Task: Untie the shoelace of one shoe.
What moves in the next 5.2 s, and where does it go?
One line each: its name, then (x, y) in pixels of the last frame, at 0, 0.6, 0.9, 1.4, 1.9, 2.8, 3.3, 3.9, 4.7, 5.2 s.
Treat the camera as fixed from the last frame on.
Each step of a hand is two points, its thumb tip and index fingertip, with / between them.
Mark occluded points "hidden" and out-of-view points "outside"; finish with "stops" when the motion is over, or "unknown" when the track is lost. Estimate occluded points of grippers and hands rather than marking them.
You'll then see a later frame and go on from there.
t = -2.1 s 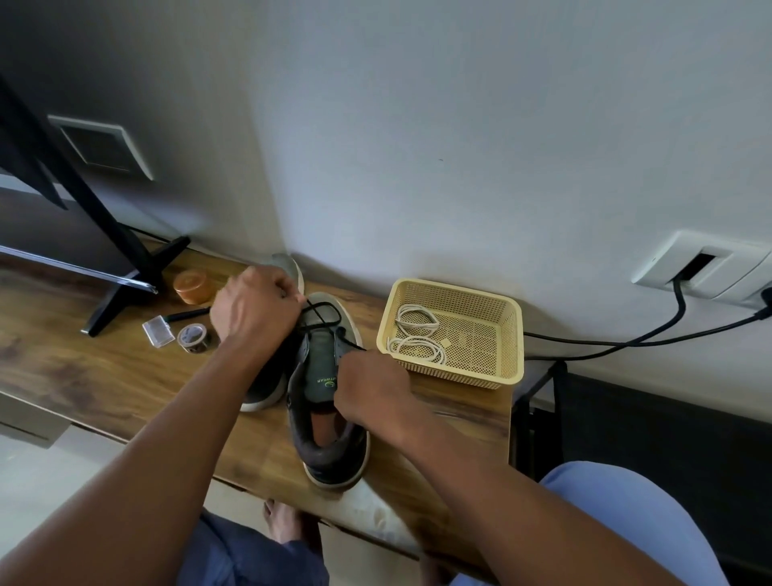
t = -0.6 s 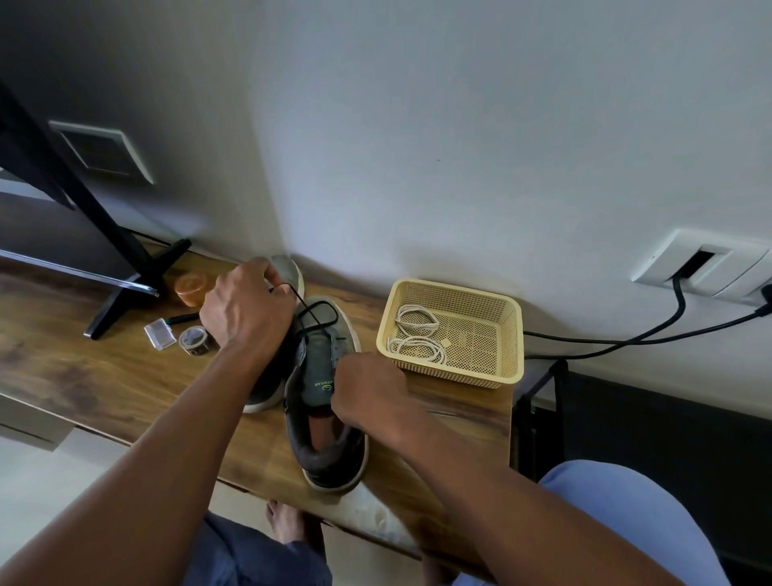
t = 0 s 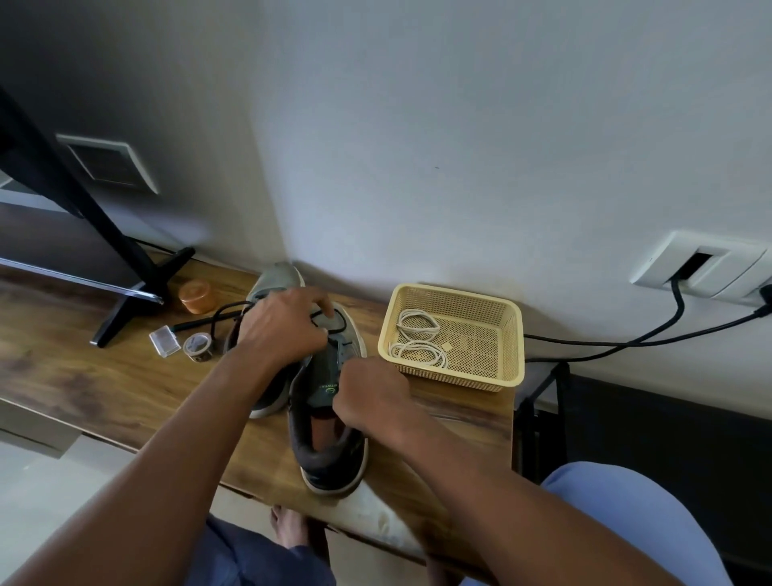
black shoelace: (323, 319) (326, 323) (325, 325) (320, 328) (312, 329) (301, 317) (304, 314) (317, 322) (310, 330) (313, 323)
left hand: (319, 332)/(329, 313) (314, 342)/(320, 346) (309, 346)/(315, 348) (294, 330)/(298, 333) (305, 313)/(301, 316) (295, 346)/(294, 342) (283, 353)/(281, 344) (300, 357)/(290, 356) (285, 346)/(278, 345) (306, 348)/(291, 358)
right hand: (347, 386)/(348, 381) (349, 388)/(349, 386) (351, 391)/(348, 392) (351, 392)/(353, 400) (332, 339)/(331, 336) (310, 330)/(309, 334) (329, 294)/(326, 296) (350, 312)/(348, 298) (335, 368)/(334, 369) (325, 365)/(334, 358)

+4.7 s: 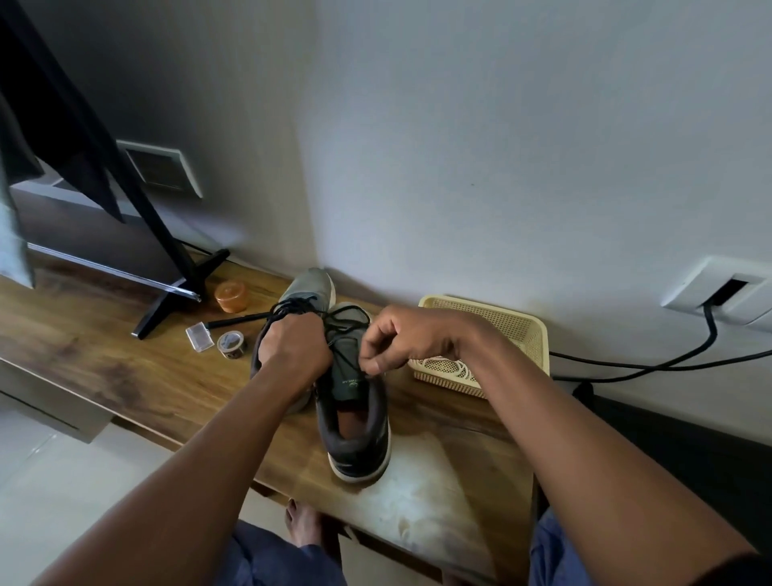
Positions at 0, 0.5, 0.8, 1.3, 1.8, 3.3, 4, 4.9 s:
grey sneaker: (350, 389) (352, 393) (351, 389) (349, 390) (355, 391) (360, 404) (362, 384) (353, 385)
black shoelace: (345, 331) (347, 325) (343, 327) (355, 353) (350, 345) (413, 389) (402, 377) (436, 453)
left hand: (316, 346)/(309, 345) (336, 349)/(323, 358) (323, 344)/(319, 360) (315, 345)/(316, 353) (338, 349)/(326, 361) (372, 383)/(403, 378) (341, 351)/(314, 354) (329, 352)/(302, 362)
right hand: (367, 370)/(366, 371) (355, 367)/(365, 360) (351, 355)/(353, 358) (387, 398)/(378, 394) (345, 354)/(360, 347) (393, 335)/(395, 340) (375, 320)/(382, 327) (476, 458)/(484, 452)

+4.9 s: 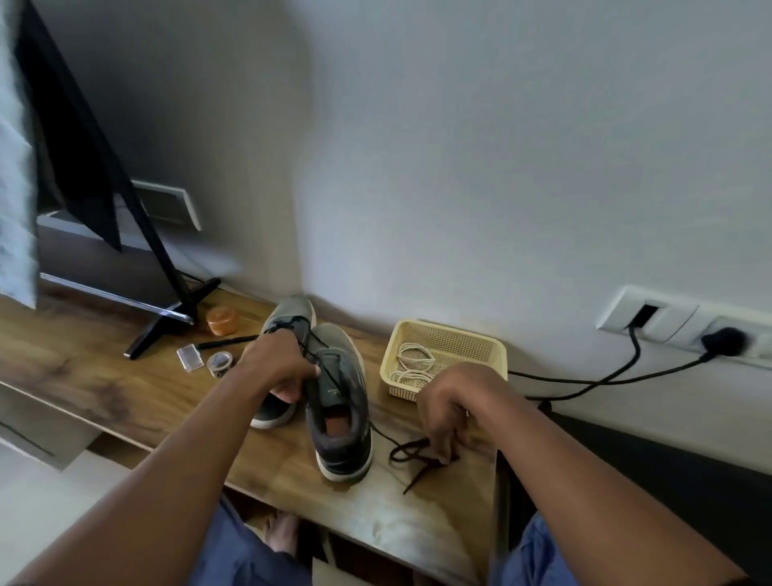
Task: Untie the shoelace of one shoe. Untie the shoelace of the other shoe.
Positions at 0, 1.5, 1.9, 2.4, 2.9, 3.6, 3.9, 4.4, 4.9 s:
grey sneaker: (337, 399) (350, 398) (349, 397) (363, 378) (365, 402) (353, 392) stops
grey sneaker: (283, 348) (283, 348) (283, 348) (297, 349) (296, 396) (294, 425) (285, 413) (271, 386) (279, 391)
black shoelace: (408, 449) (432, 449) (428, 472) stops
black shoelace: (289, 326) (289, 326) (289, 326) (289, 326) (289, 326) (305, 376) (298, 383) (288, 380) (298, 370)
left hand: (316, 367)/(290, 376) (344, 347)/(350, 346) (323, 379)/(316, 384) (320, 343)/(303, 350) (304, 427)/(303, 410) (290, 401)/(295, 380) (285, 392)/(283, 384) (205, 334)/(203, 336) (285, 371)/(287, 363)
right hand: (445, 461)/(453, 456) (426, 411)/(425, 412) (417, 407)/(396, 412) (358, 416)/(367, 402) (330, 387)/(332, 378) (320, 386)/(307, 387) (312, 373)/(310, 376) (312, 390)/(329, 388) (316, 300)/(328, 294)

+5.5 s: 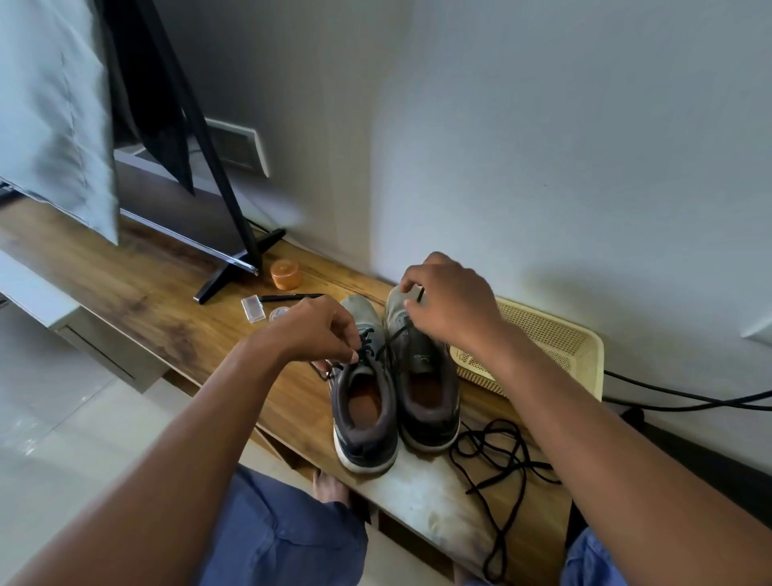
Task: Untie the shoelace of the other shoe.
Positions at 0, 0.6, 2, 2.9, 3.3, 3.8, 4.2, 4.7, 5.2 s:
grey sneaker: (362, 382) (353, 378) (366, 374) (361, 375) (359, 377) (360, 374) (358, 374) (374, 374) (375, 372)
black shoelace: (365, 346) (350, 348) (362, 346) (359, 345) (353, 347) (360, 348) (349, 344) (366, 349) (362, 345)
left hand: (350, 358)/(353, 352) (302, 318)/(300, 326) (352, 343)/(349, 341) (361, 358)/(362, 345) (346, 339)/(337, 342) (361, 359)/(361, 347) (322, 338)/(313, 341) (361, 367)/(360, 351) (346, 348)/(347, 347)
right hand: (408, 298)/(400, 294) (381, 356)/(369, 340) (373, 350)/(366, 338) (376, 351)/(367, 341) (374, 346)/(366, 345) (370, 347)/(363, 343) (371, 348)/(363, 344) (373, 350)/(363, 347) (372, 343)/(362, 341)

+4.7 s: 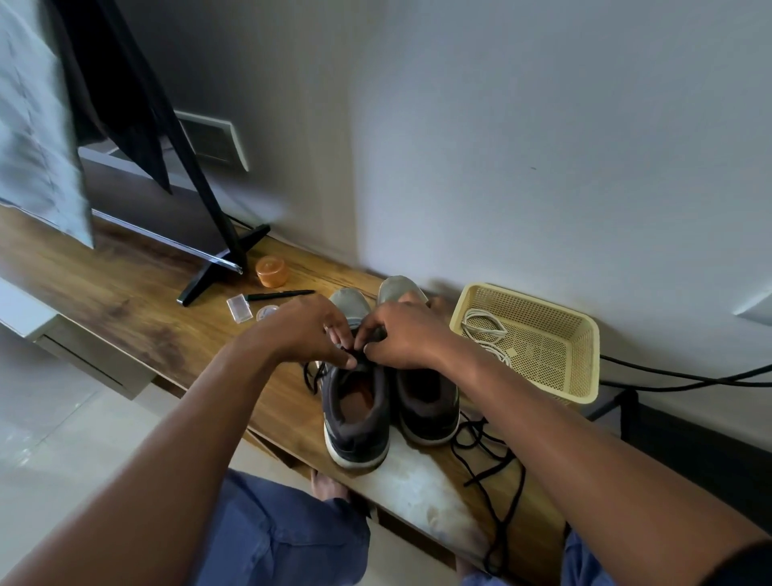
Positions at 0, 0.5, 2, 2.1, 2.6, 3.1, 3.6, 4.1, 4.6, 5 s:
black shoelace: (352, 348) (347, 344) (349, 334) (345, 338) (356, 336) (342, 339) (352, 335) (346, 332) (360, 338) (355, 337)
left hand: (353, 363)/(351, 347) (337, 345)/(337, 344) (338, 350)/(329, 352) (335, 349)/(329, 353) (338, 353)/(330, 356) (333, 349)/(326, 353) (335, 350)/(327, 352) (336, 348)/(329, 349) (336, 353)/(324, 356) (354, 341)/(347, 339)
right hand: (364, 346)/(354, 344) (363, 339)/(353, 337) (364, 333)/(358, 324) (346, 353)/(349, 339) (396, 318)/(395, 323) (349, 355)/(351, 352) (374, 324)/(374, 311) (358, 348)/(360, 343) (417, 298)/(419, 302) (354, 337)/(389, 332)

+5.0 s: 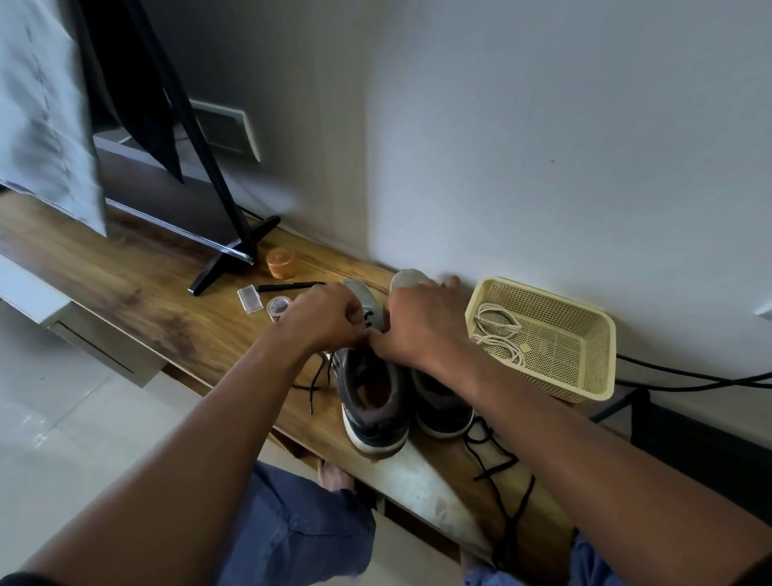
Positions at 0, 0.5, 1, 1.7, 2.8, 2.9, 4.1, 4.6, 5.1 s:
left hand: (365, 334)/(358, 331) (347, 314)/(343, 314) (369, 336)/(373, 332) (374, 336)/(372, 322) (313, 309)/(298, 307) (327, 313)/(317, 315) (378, 340)/(372, 328) (324, 325)/(329, 326) (346, 316)/(335, 318)
right hand: (365, 330)/(400, 326) (387, 332)/(405, 329) (386, 332)/(402, 329) (385, 334)/(406, 327) (391, 332)/(407, 329) (391, 333)/(407, 330) (382, 329)/(405, 326) (391, 331)/(406, 330) (383, 330)/(390, 323)

